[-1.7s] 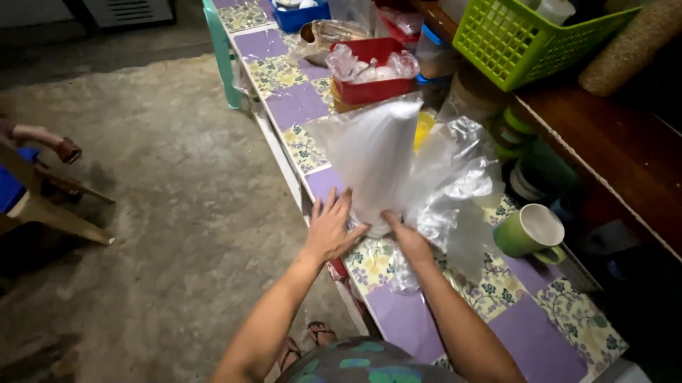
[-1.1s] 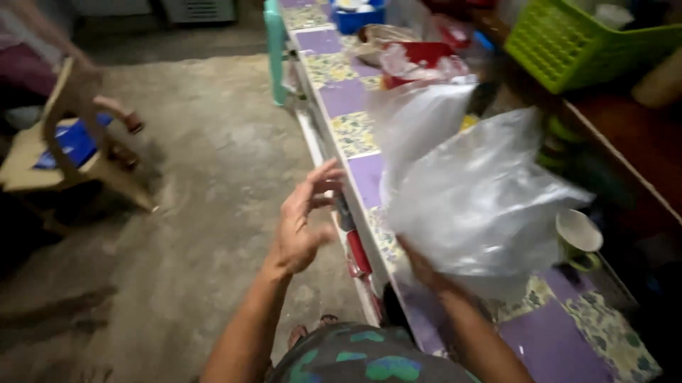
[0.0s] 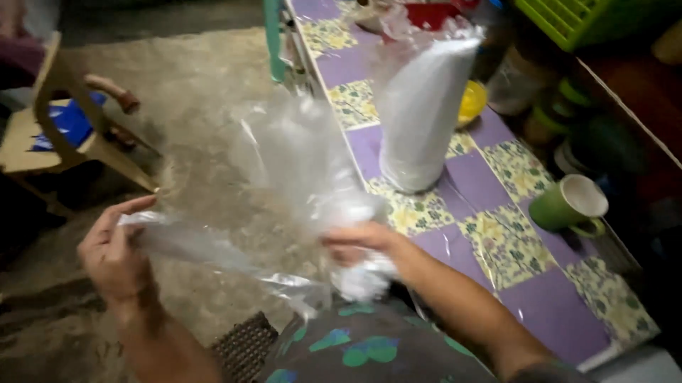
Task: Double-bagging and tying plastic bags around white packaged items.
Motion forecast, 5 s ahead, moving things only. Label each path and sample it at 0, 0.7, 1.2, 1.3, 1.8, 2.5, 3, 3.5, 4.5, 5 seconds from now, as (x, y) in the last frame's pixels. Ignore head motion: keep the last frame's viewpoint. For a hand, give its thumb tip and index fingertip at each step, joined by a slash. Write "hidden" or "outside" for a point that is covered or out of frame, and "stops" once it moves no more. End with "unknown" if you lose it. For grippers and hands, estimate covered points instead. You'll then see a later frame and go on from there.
bunch of clear plastic bags: (325, 197) (345, 194) (357, 188) (346, 189) (338, 207) (364, 181) (399, 194) (428, 180) (558, 63) (523, 83)
clear plastic bag: (218, 253) (296, 233) (324, 243) (319, 233) (323, 266) (298, 197) (336, 233) (398, 287) (405, 127) (391, 115)
left hand: (133, 229)/(148, 200) (284, 244)/(272, 219) (305, 233)/(281, 200) (300, 234)/(286, 219) (309, 222)/(302, 225) (233, 210)/(199, 192) (318, 265)/(317, 253) (341, 312)/(340, 297) (399, 9)/(409, 14) (375, 77)/(381, 80)
right hand: (334, 232)/(325, 241) (336, 226)/(326, 226) (345, 220)/(334, 219) (348, 219)/(341, 217) (318, 240)/(312, 232) (353, 200)/(347, 210) (392, 208)/(380, 204) (433, 270)/(422, 229) (498, 68)/(491, 50) (469, 102)/(465, 111)

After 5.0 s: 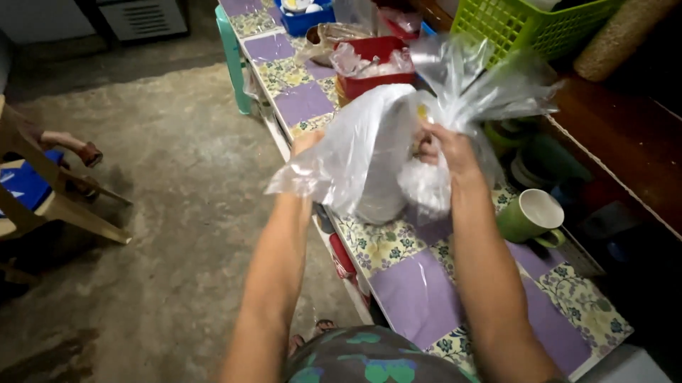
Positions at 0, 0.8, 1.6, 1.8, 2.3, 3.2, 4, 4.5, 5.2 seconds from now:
bunch of clear plastic bags: (469, 106) (461, 189) (448, 210) (451, 216) (449, 215) (457, 191) (451, 184) (447, 176) (461, 248)
clear plastic bag: (352, 149) (378, 131) (378, 146) (382, 151) (377, 150) (376, 148) (369, 153) (382, 139) (388, 158)
left hand: (331, 116)/(337, 118) (339, 176)/(342, 172) (343, 195)/(341, 182) (346, 206)/(340, 186) (344, 202)/(339, 199) (354, 171)/(349, 169) (322, 139)/(314, 136) (390, 180)/(362, 134) (320, 229)/(316, 168)
right hand: (424, 128)/(421, 136) (408, 196)/(413, 200) (412, 205)/(408, 211) (403, 214)/(402, 216) (402, 213)/(400, 215) (405, 181)/(406, 184) (415, 170)/(409, 177) (396, 179)/(398, 176) (400, 259)/(402, 244)

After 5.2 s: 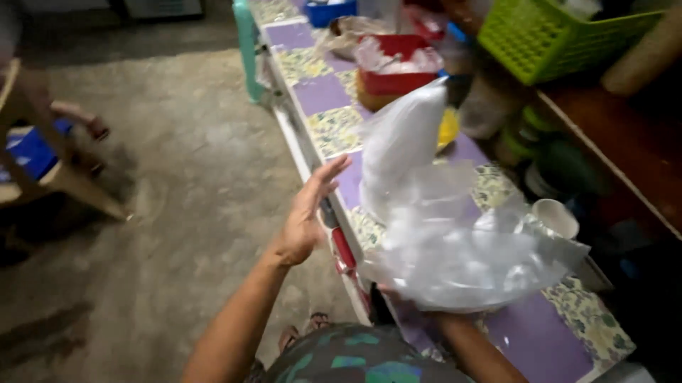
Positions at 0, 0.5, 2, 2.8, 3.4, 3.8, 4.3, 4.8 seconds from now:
bunch of clear plastic bags: (469, 250) (396, 258) (362, 268) (393, 275) (395, 319) (469, 310) (479, 239) (585, 250)
clear plastic bag: hidden (303, 242) (304, 264) (268, 296) (287, 272) (322, 331) (364, 284) (410, 294)
left hand: (341, 214)/(340, 155) (274, 287)/(265, 276) (301, 281)/(291, 266) (221, 276)/(223, 274) (255, 276)/(262, 268) (310, 337)/(325, 325) (317, 335)/(317, 301) (345, 340)/(331, 329)
right hand: (407, 256)/(410, 242) (346, 313)/(355, 261) (337, 272)/(317, 287) (375, 265)/(365, 266) (453, 283)/(383, 224) (333, 300)/(342, 282) (416, 242)/(408, 245) (547, 250)/(520, 248)

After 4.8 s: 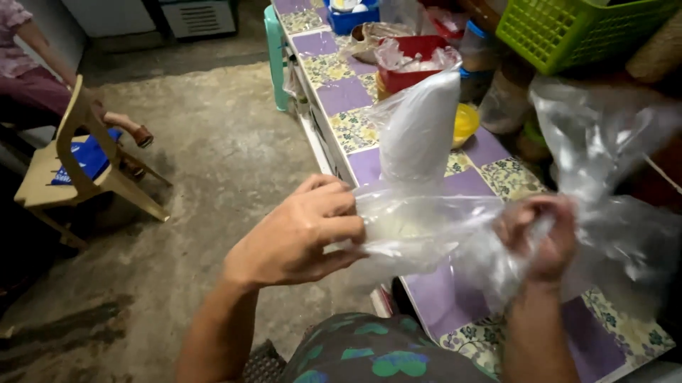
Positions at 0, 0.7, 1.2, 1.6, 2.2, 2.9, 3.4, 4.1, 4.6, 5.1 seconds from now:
bunch of clear plastic bags: (586, 197) (597, 194) (543, 132) (501, 171) (482, 189) (482, 183) (482, 196) (472, 201) (476, 203) (476, 197)
clear plastic bag: (421, 234) (459, 245) (398, 139) (420, 125) (416, 131) (412, 129) (411, 138) stops
left hand: (362, 259)/(351, 245) (384, 238)/(374, 225) (381, 72)/(385, 71) (379, 132)/(377, 133) (379, 164)/(374, 166) (377, 162)/(373, 165) (374, 169)/(377, 174) (375, 192)/(373, 180) (379, 203)/(368, 183) (371, 194)/(362, 164)
right hand: (551, 200)/(526, 201) (504, 243)/(528, 203) (476, 101)/(463, 108) (447, 162)/(442, 156) (436, 186)/(437, 184) (435, 191)/(439, 193) (448, 185)/(444, 187) (430, 211)/(426, 211) (430, 203)/(429, 204) (431, 202)/(433, 204)

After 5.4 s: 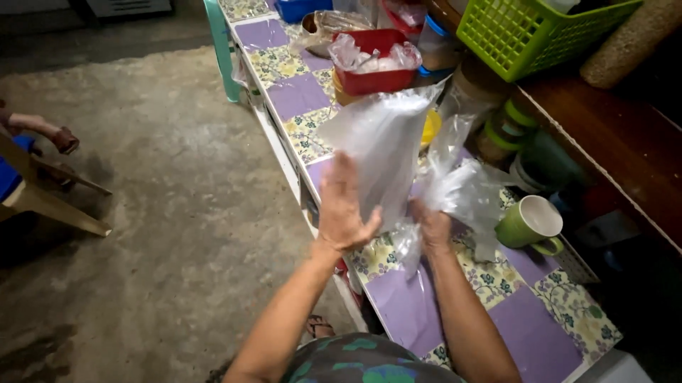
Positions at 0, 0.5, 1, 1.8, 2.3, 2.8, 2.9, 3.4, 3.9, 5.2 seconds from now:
bunch of clear plastic bags: (453, 191) (455, 197) (455, 203) (464, 179) (445, 199) (491, 227) (481, 235) (388, 231) (406, 235) (336, 254)
clear plastic bag: (386, 154) (377, 159) (399, 145) (389, 142) (385, 155) (397, 166) stops
clear plastic bag: hidden hidden hidden hidden hidden hidden hidden (283, 267) (288, 303) (289, 283)
left hand: (370, 205)/(337, 154) (309, 169)/(311, 150) (421, 174)/(369, 111) (386, 191)/(364, 143) (379, 197)/(371, 176) (307, 183)/(314, 179) (299, 193)/(321, 185) (209, 274)/(219, 256) (226, 266)/(225, 248) (279, 274)/(277, 282)
right hand: (417, 198)/(414, 200) (395, 210)/(404, 207) (381, 211)/(377, 204) (400, 191)/(398, 187) (382, 208)/(380, 200) (435, 236)/(435, 209) (413, 258)/(408, 221) (356, 259)/(347, 240) (334, 257)/(324, 247) (285, 284)/(284, 287)

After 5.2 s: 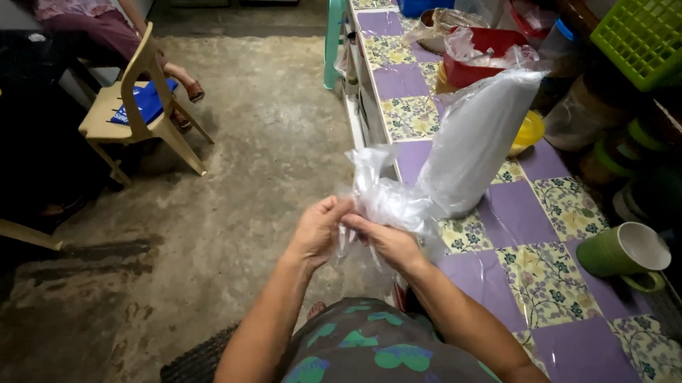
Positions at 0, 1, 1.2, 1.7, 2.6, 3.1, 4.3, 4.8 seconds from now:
bunch of clear plastic bags: (400, 207) (474, 198) (466, 206) (581, 210) (585, 133) (547, 197) (510, 218) (510, 224)
clear plastic bag: (354, 218) (391, 216) (407, 231) (469, 243) (470, 160) (479, 130) (462, 141) (462, 144)
left hand: (350, 205)/(346, 212) (366, 241)/(379, 216) (379, 247)/(405, 223) (419, 249)/(400, 229) (470, 37)/(483, 46) (426, 135)/(426, 137) (416, 189)/(412, 172) (420, 194)/(413, 174)
right hand: (350, 219)/(347, 225) (440, 205)/(434, 186) (441, 243)/(440, 222) (535, 251)/(547, 217) (578, 119)/(563, 124) (504, 162)/(498, 169) (471, 207)/(470, 206) (485, 204)/(478, 207)

